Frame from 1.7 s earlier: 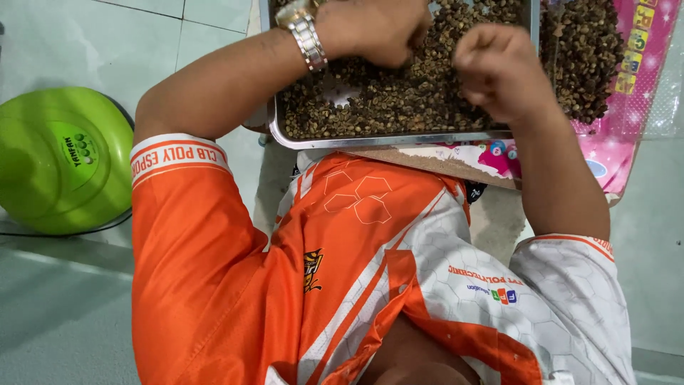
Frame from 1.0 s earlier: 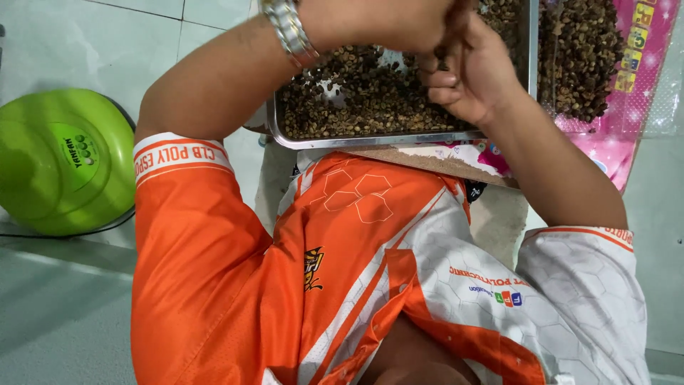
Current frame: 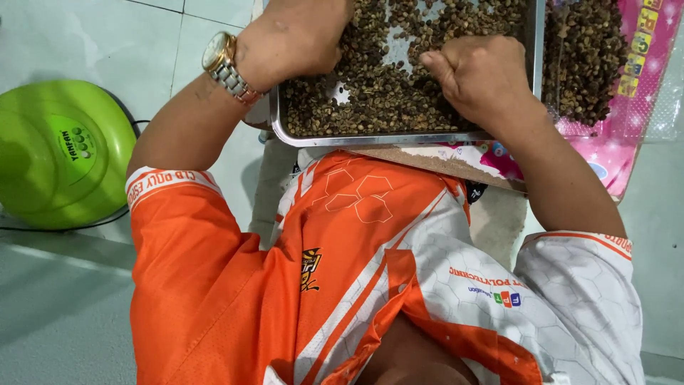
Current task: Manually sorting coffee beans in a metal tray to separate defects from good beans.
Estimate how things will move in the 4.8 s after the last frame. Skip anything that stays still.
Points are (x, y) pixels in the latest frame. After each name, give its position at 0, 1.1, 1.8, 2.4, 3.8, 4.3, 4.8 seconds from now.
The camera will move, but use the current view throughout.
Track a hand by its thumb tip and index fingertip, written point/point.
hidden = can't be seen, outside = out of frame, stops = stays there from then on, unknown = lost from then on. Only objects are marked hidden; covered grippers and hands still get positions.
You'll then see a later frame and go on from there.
left hand: (325, 42)/(327, 28) (445, 54)/(460, 57) (370, 68)/(380, 61) (379, 61)/(387, 76) (359, 74)/(371, 59) (354, 64)/(362, 47) (377, 83)/(377, 83)
right hand: (429, 54)/(460, 77) (451, 21)/(437, 53) (456, 20)/(471, 74) (442, 24)/(438, 70) outside/(612, 5) (570, 30)/(589, 1) (411, 96)/(418, 77)

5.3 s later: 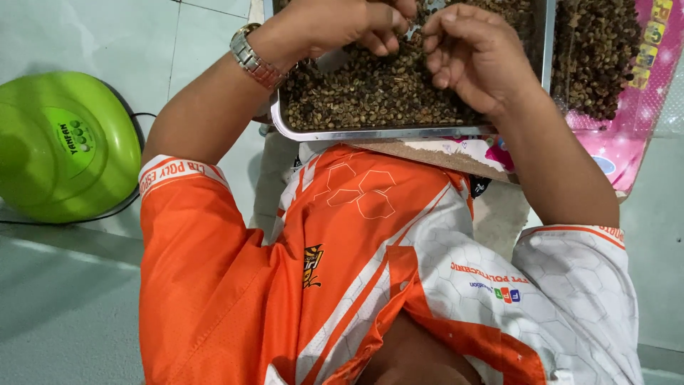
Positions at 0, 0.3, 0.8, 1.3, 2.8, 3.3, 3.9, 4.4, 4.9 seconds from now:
left hand: (397, 22)/(413, 18) (382, 38)/(408, 36) (394, 60)/(391, 35) (401, 11)/(386, 38) (367, 90)/(377, 81) (382, 74)/(380, 70) (399, 51)/(387, 45) (384, 60)/(382, 60) (404, 20)/(376, 37)
right hand: (446, 19)/(434, 27) (414, 69)/(414, 61) (436, 39)/(445, 46) (428, 55)/(429, 35) (415, 102)/(413, 85) (409, 99)/(409, 90) (439, 55)/(444, 59) (421, 62)/(419, 59) (414, 87)/(419, 69)

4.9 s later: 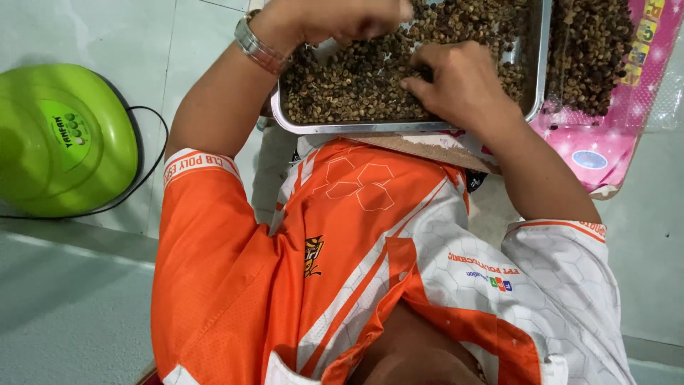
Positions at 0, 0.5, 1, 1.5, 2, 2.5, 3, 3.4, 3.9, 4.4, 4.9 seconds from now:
left hand: (404, 16)/(376, 33) (373, 64)/(379, 61) (396, 28)/(392, 35) (385, 65)/(387, 49) (371, 54)/(374, 57) (394, 17)/(381, 29) (384, 64)/(372, 46) (392, 55)/(394, 54) (368, 61)/(377, 64) (369, 60)/(385, 48) (367, 60)/(377, 62)
right hand: (412, 84)/(417, 66) (410, 82)/(418, 65) (407, 72)/(411, 67) (417, 58)/(421, 70) (412, 85)/(415, 78) (443, 50)/(449, 56) (411, 76)/(409, 76) (408, 89)/(408, 81) (413, 86)/(415, 81) (420, 61)/(417, 46) (417, 73)/(419, 67)

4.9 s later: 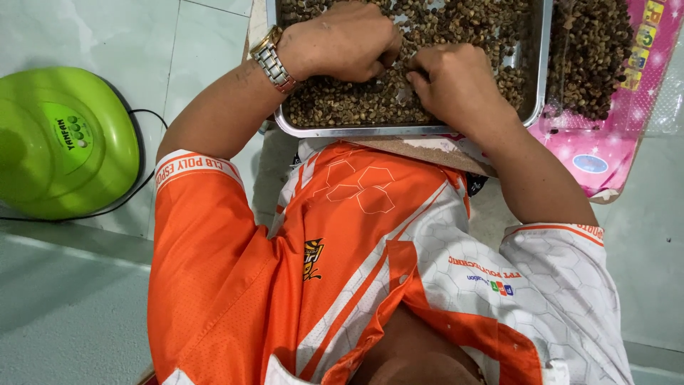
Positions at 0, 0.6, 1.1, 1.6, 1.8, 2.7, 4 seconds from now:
left hand: (368, 62)/(378, 63) (402, 41)/(399, 41) (368, 75)/(380, 67) (376, 97)/(370, 81) (375, 109)/(371, 94) (381, 88)/(381, 81) (377, 84)/(388, 78)
right hand: (418, 75)/(420, 70) (462, 27)/(465, 38) (408, 87)/(407, 62) (418, 83)/(417, 79) (421, 57)/(436, 76) (403, 104)/(407, 93) (493, 22)/(482, 31)

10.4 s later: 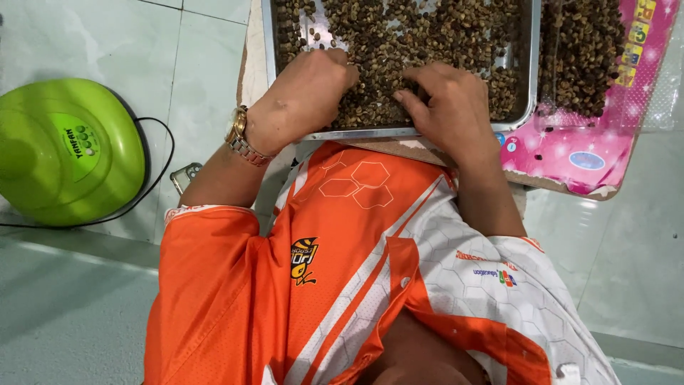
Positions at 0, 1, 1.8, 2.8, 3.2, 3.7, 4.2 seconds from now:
left hand: (322, 92)/(340, 88) (329, 92)/(333, 74) (359, 71)/(361, 54) (369, 44)/(377, 35) (348, 76)/(357, 77) (373, 40)/(371, 48) (402, 53)/(399, 45)
right hand: (401, 94)/(406, 73) (403, 93)/(407, 71) (410, 72)/(415, 60) (406, 60)/(406, 57) (424, 52)/(418, 41) (422, 56)/(420, 44) (440, 45)/(438, 17)

